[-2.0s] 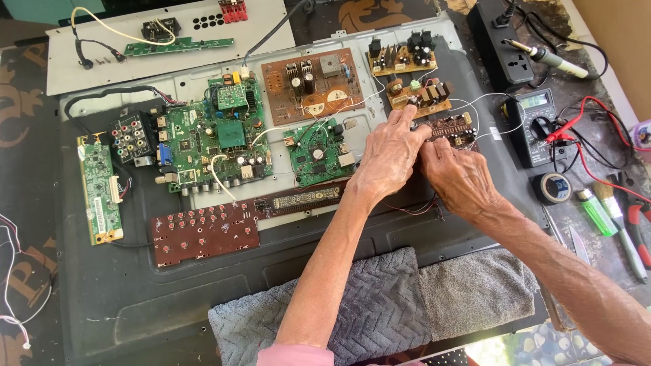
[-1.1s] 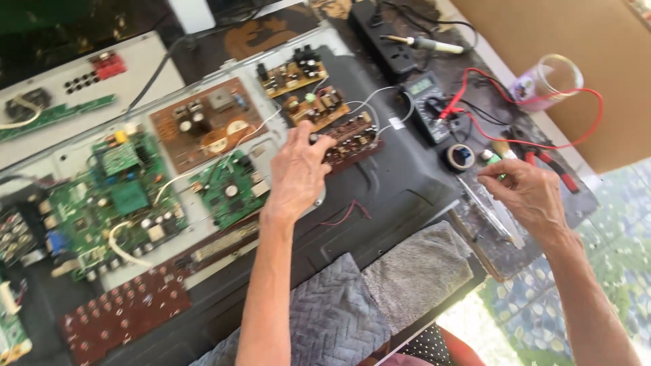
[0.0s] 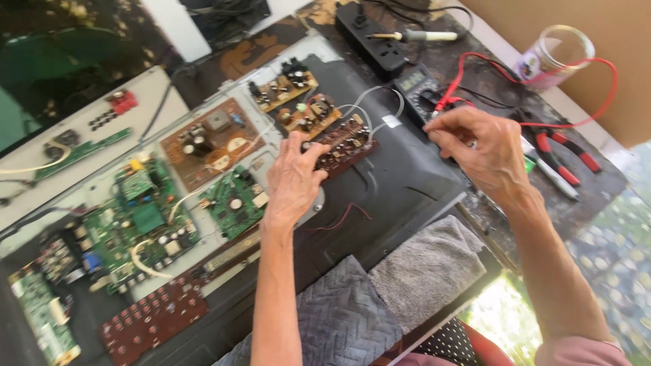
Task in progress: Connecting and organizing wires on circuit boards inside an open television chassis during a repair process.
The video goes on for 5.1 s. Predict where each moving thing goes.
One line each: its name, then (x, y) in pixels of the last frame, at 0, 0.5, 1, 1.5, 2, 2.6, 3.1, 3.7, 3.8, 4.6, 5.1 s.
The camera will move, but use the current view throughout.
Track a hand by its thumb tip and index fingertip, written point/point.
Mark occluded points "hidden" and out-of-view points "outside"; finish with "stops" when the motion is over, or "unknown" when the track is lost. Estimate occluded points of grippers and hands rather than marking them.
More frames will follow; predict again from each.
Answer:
thin white wire: (378, 87) (340, 112) (351, 107) (345, 108) (344, 110) (343, 107) (341, 104) (338, 98) stops
thin blue wire: hidden hidden hidden hidden hidden hidden (321, 136) (308, 141) (307, 140) (291, 176) (288, 192)
left hand: (321, 173)/(323, 151) (322, 175)/(323, 153) (324, 179)/(320, 139) (325, 183)/(318, 137) (327, 185)/(320, 141) (328, 177)/(316, 142) (305, 155)/(306, 158) (297, 157)/(299, 157) (298, 158)/(298, 156) (293, 134)/(293, 134) (285, 130)/(286, 127)
right hand: (430, 136)/(430, 132) (338, 119)/(337, 116) (356, 108)/(353, 103) (356, 111)/(353, 106) (354, 108)/(352, 106) (361, 111)/(359, 106) (340, 124)/(337, 123) (320, 142)/(323, 141) (317, 143)/(321, 142) (302, 136)/(298, 135) (291, 132)/(291, 133)

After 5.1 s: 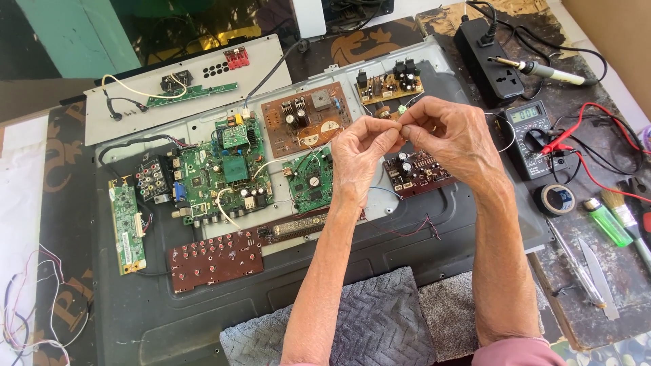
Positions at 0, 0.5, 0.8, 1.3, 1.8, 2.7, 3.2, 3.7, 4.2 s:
thin blue wire: (378, 187) (381, 188) (381, 187) (376, 186) (380, 185) (406, 137) (417, 140) (413, 140) (399, 150)
left hand: (400, 128)/(399, 126) (406, 132)/(404, 125) (395, 129)/(399, 122) (379, 129)/(385, 125) (387, 130)/(394, 125) (389, 145)/(400, 140) (391, 162)/(403, 154) (393, 163)/(402, 150) (394, 166)/(400, 151)
right hand: (402, 131)/(401, 132) (408, 129)/(410, 129) (414, 131)/(411, 133) (404, 144)/(401, 145) (394, 157)/(395, 154) (417, 140)/(415, 137) (438, 136)/(435, 134) (431, 138)/(427, 138) (407, 154)/(406, 156)

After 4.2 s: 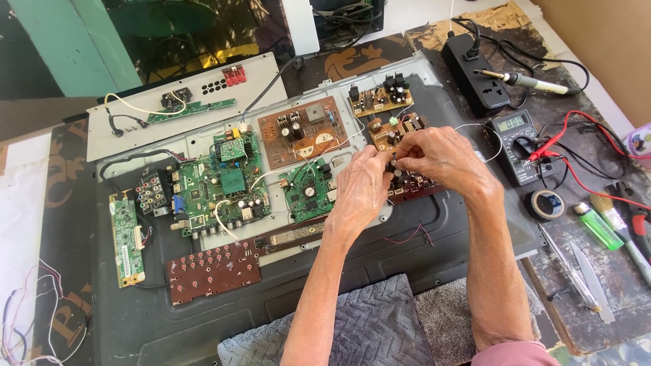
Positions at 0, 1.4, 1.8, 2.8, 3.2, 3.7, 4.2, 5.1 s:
left hand: (388, 177)/(393, 162) (386, 177)/(391, 166) (387, 179)/(392, 171) (388, 194)/(391, 180) stops

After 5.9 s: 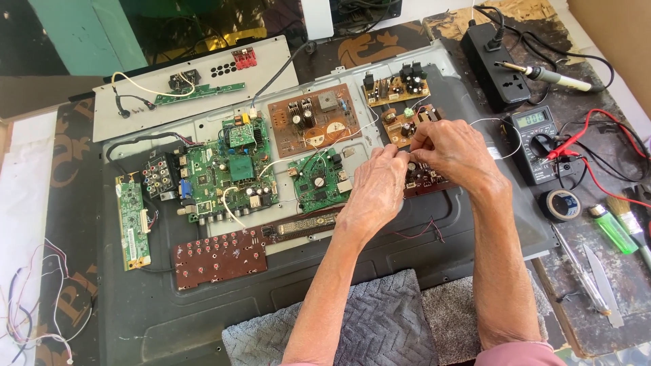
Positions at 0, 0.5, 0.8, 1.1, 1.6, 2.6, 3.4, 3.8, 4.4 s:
left hand: (399, 187)/(402, 169) (400, 188)/(403, 170) (400, 187)/(403, 169) (400, 189)/(403, 169) (399, 188)/(402, 171) (397, 187)/(403, 170) (383, 180)/(401, 158) (385, 182)/(403, 161) (390, 179)/(403, 165)

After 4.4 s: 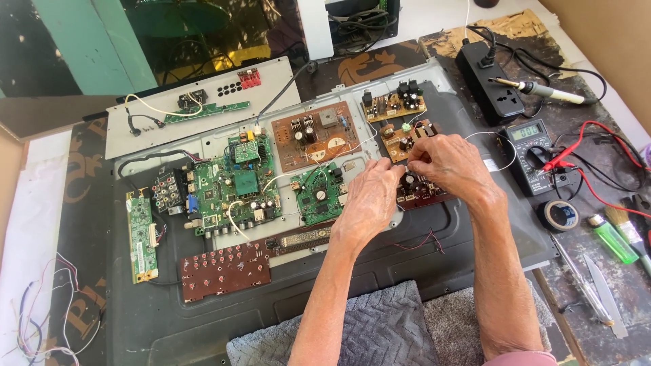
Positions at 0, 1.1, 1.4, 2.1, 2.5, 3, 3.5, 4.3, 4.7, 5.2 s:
thin white wire: (490, 133) (490, 133) (490, 133) (490, 133) (490, 133) (458, 147) (457, 145) (445, 147) (457, 146) (458, 147)
left hand: (389, 191)/(402, 178) (384, 194)/(402, 174) (384, 193)/(402, 174) (388, 194)/(403, 177) (385, 193)/(400, 178) (393, 200)/(403, 187) (411, 194)/(412, 184) (402, 200)/(414, 197) (406, 202)/(415, 195) (408, 202)/(417, 193)
right hand: (408, 163)/(412, 170) (409, 164)/(412, 170) (408, 164)/(413, 170) (407, 165)/(413, 172) (411, 163)/(413, 168) (465, 145)/(468, 139) (460, 146)/(460, 142) (450, 149)/(448, 146) (461, 150)/(461, 148) (465, 152)/(463, 151)

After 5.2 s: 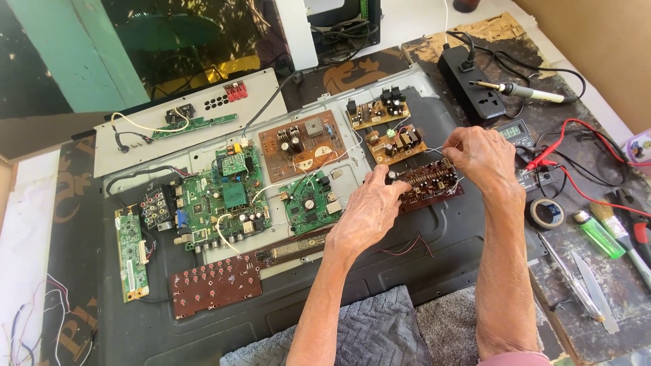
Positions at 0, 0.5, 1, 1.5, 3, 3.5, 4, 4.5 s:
thin white wire: (442, 149) (437, 147) (438, 145) (434, 146) stops
left hand: (396, 206)/(404, 196) (395, 204)/(406, 195) (395, 207)/(406, 188) (396, 199)/(395, 185) stops
right hand: (450, 153)/(448, 153) (443, 150)/(441, 152) (444, 149)/(441, 147) (440, 148)/(438, 148) (438, 151)/(439, 152) (435, 147)/(437, 148) stops

